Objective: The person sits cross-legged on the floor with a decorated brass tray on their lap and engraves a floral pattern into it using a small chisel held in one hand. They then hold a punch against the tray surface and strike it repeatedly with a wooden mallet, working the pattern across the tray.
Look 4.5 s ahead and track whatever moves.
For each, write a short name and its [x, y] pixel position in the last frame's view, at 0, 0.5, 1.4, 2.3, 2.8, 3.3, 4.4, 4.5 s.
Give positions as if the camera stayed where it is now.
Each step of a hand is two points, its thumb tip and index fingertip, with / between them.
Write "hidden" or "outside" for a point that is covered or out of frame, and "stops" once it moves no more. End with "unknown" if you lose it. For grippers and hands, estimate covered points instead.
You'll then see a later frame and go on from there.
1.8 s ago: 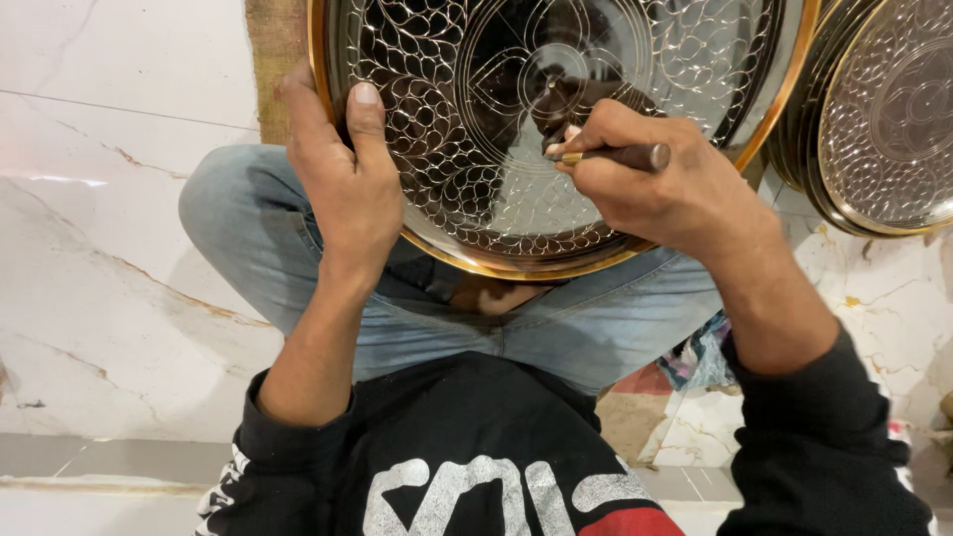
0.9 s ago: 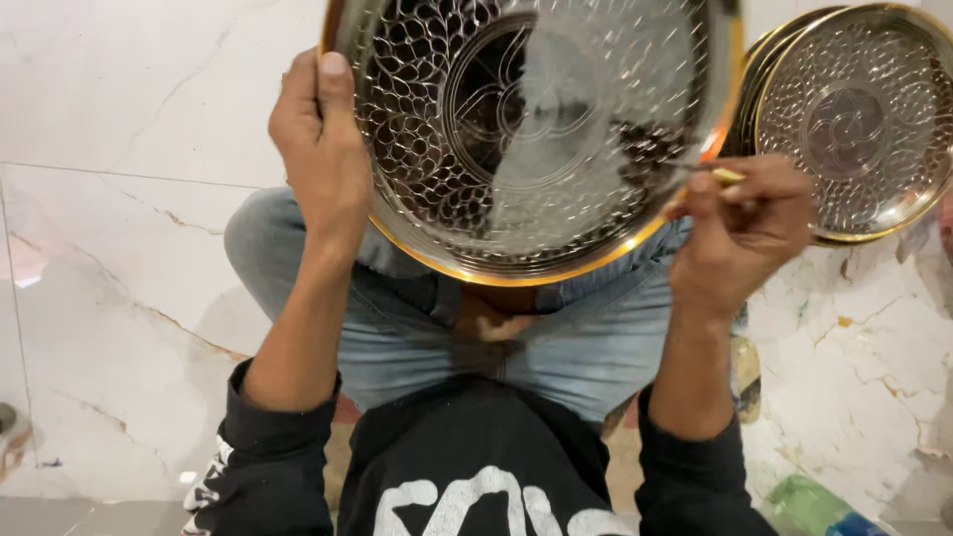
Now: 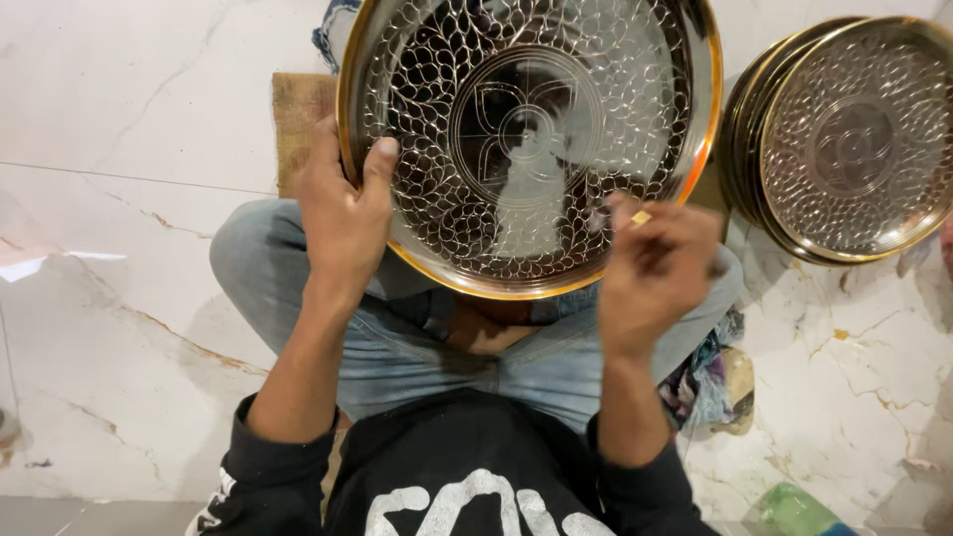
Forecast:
round engraved tray with gold rim: [530, 130] [555, 140] [556, 146] [546, 156] [542, 168] [506, 172] [516, 180] [518, 180]
small wooden-handled engraving chisel: [649, 222] [629, 220] [617, 220] [593, 232] [602, 249] [536, 224] [546, 238] [549, 239]
left hand: [390, 154]/[364, 131] [429, 171]/[412, 170] [436, 174]/[420, 174] [427, 178]/[415, 177] [420, 176]/[406, 165] [393, 156]/[379, 123] [398, 153]/[390, 138] [400, 151]/[392, 136]
right hand: [622, 226]/[642, 244] [600, 209]/[610, 210] [586, 200]/[599, 237] [559, 217]/[583, 248] [570, 248]/[595, 271] [512, 235]/[516, 235] [520, 240]/[548, 255] [523, 242]/[552, 256]

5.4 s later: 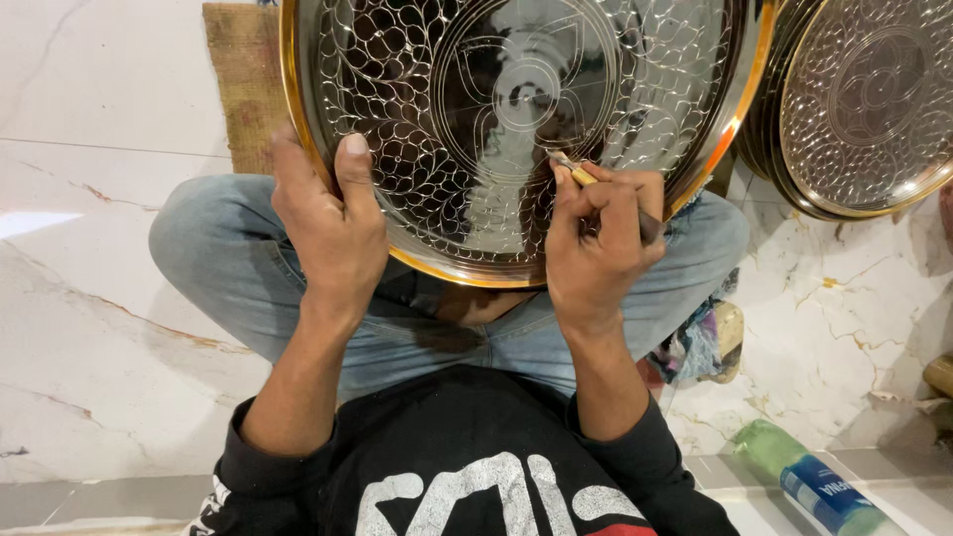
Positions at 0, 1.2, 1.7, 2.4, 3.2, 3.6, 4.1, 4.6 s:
round engraved tray with gold rim: [526, 89] [525, 101] [508, 87] [507, 97] [521, 117] [554, 156] [558, 206] [522, 137]
small wooden-handled engraving chisel: [602, 192] [600, 204] [555, 174] [551, 177] [675, 170] [810, 201] outside [818, 176]
left hand: [353, 136]/[334, 122] [351, 145]/[331, 124] [316, 62]/[283, 16] [326, 67]/[290, 21] [335, 83]/[303, 28] [310, 120]/[320, 61] [299, 301]/[314, 257] [481, 328]/[485, 336]
right hand: [564, 170]/[583, 201] [553, 189]/[579, 226] [513, 184]/[534, 189] [515, 184]/[558, 203] [625, 151]/[657, 190] [763, 169]/[791, 210] [941, 91]/outside outside

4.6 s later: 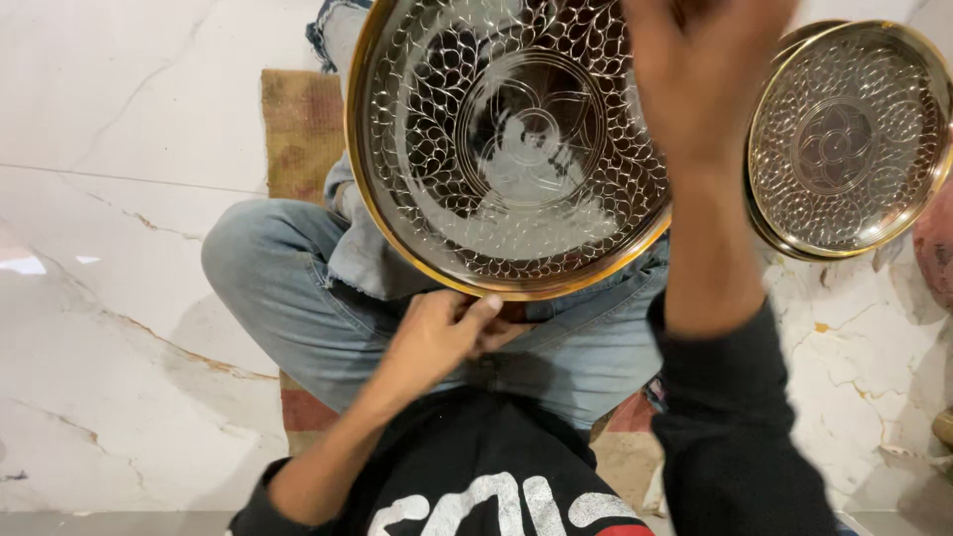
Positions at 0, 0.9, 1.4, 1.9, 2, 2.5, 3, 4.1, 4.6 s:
round engraved tray with gold rim: [530, 131] [546, 119] [539, 115] [534, 120] [535, 122] [535, 131] stops
small wooden-handled engraving chisel: [739, 145] [614, 211] [602, 203] [593, 209] [593, 210] [585, 222] [608, 214] [555, 195] [566, 210]
left hand: [493, 302]/[496, 314] [399, 148]/[380, 153] [396, 141]/[380, 142] [393, 146]/[377, 147] [394, 148]/[379, 150] [394, 151]/[380, 155] [389, 143]/[379, 140] [380, 123]/[373, 110] [382, 123]/[377, 113]
right hand: outside/[676, 14] [581, 197]/[596, 212] [570, 182]/[582, 214] [560, 189]/[576, 228] [558, 192]/[576, 230] [545, 204]/[570, 241] [565, 204]/[591, 230] [527, 200]/[553, 212] [529, 211]/[559, 226]

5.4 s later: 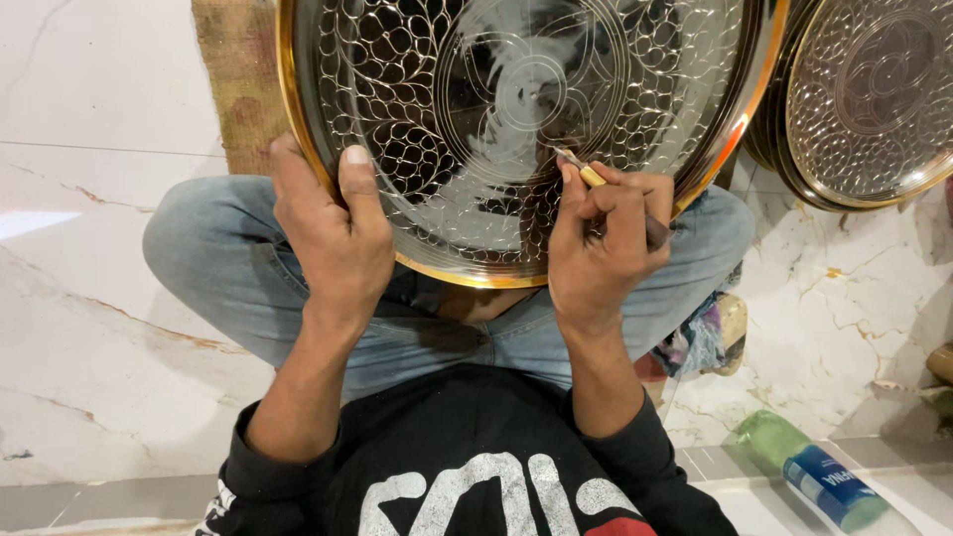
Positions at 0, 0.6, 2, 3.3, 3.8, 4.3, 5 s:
round engraved tray with gold rim: [530, 85] [523, 85] [531, 84] [546, 119] [587, 182] [531, 112] [531, 109]
small wooden-handled engraving chisel: [609, 192] [596, 195] [572, 170] [761, 166] hidden hidden [625, 242]
left hand: [356, 152]/[338, 151] [354, 151]/[336, 147] [327, 88]/[312, 47] [332, 92]/[329, 68] [352, 289]/[370, 279] [501, 303]/[519, 318] [343, 154]/[332, 149]
right hand: [568, 166]/[588, 205] [550, 172]/[577, 218] [526, 175]/[559, 186] [736, 151]/[764, 183] outside unknown

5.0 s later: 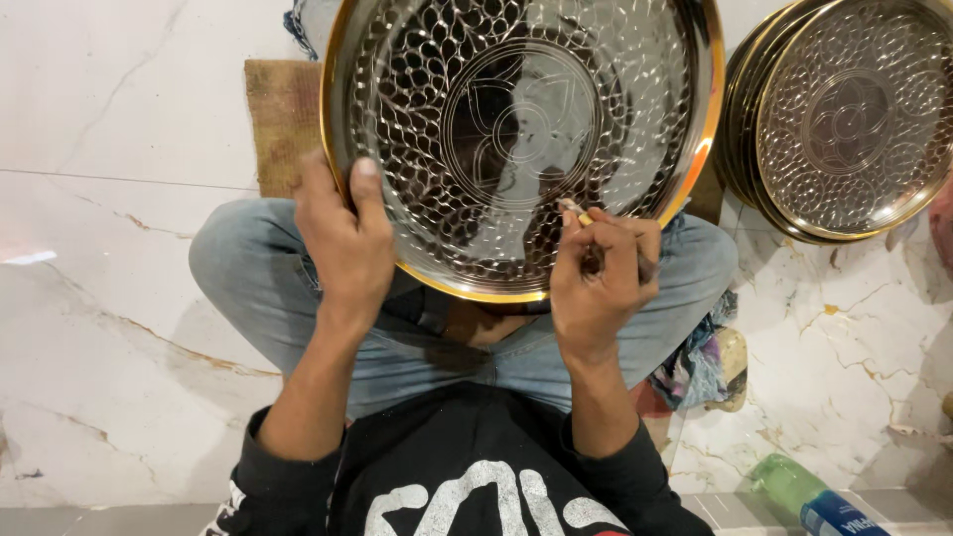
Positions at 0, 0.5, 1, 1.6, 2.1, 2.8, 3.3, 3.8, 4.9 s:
round engraved tray with gold rim: [521, 125] [517, 115] [512, 113] [515, 119] [516, 119] [504, 110] [513, 115] [512, 124] [513, 114]
small wooden-handled engraving chisel: [603, 235] [587, 203] [579, 203] [572, 215] [591, 209] [531, 183] [545, 189] [554, 205] [578, 204]
left hand: [366, 159]/[357, 156] [368, 162]/[351, 159] [365, 159]/[350, 158] [365, 164]/[350, 163] [357, 142]/[345, 132] [352, 114]/[337, 87] [355, 116]/[348, 93] [357, 118]/[348, 102] [374, 177]/[358, 161]
right hand: [569, 214]/[585, 232] [551, 180]/[567, 213] [546, 181]/[560, 222] [531, 198]/[557, 235] [545, 197]/[575, 217] [506, 189]/[514, 192] [513, 192]/[545, 208] [517, 208]/[550, 224] [543, 181]/[559, 219]

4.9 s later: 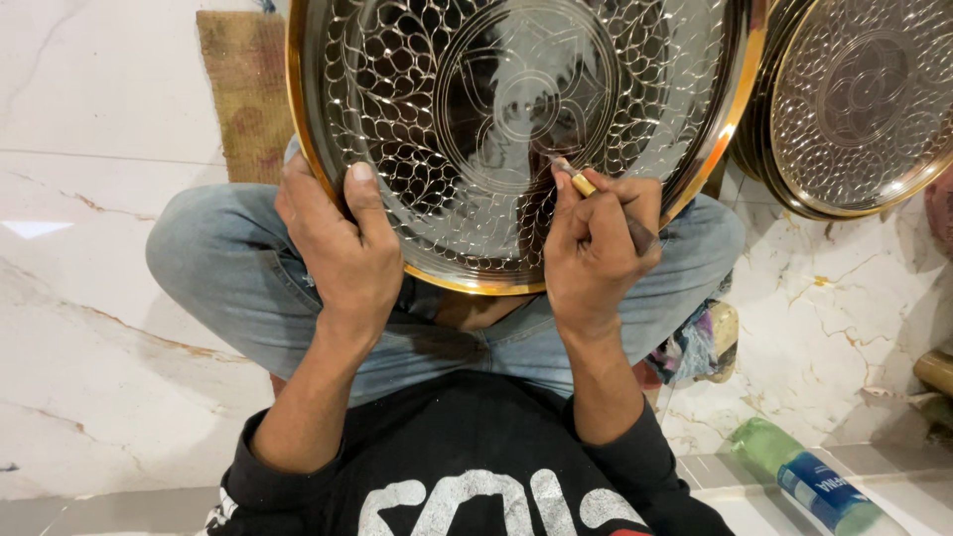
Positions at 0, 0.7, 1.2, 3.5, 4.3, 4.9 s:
round engraved tray with gold rim: [526, 94] [527, 101] [529, 98] [523, 123] [531, 108] [523, 94]
small wooden-handled engraving chisel: [600, 201] [598, 208] [565, 179] hidden [605, 219] [597, 206]
left hand: [362, 170]/[342, 150] [364, 171]/[339, 151] [336, 96]/[310, 48] [489, 289]/[514, 311] [344, 119]/[307, 78] [338, 120]/[320, 106]
right hand: [559, 174]/[577, 218] [553, 191]/[580, 224] [521, 187]/[547, 194] outside [569, 195]/[585, 216] [559, 176]/[572, 221]

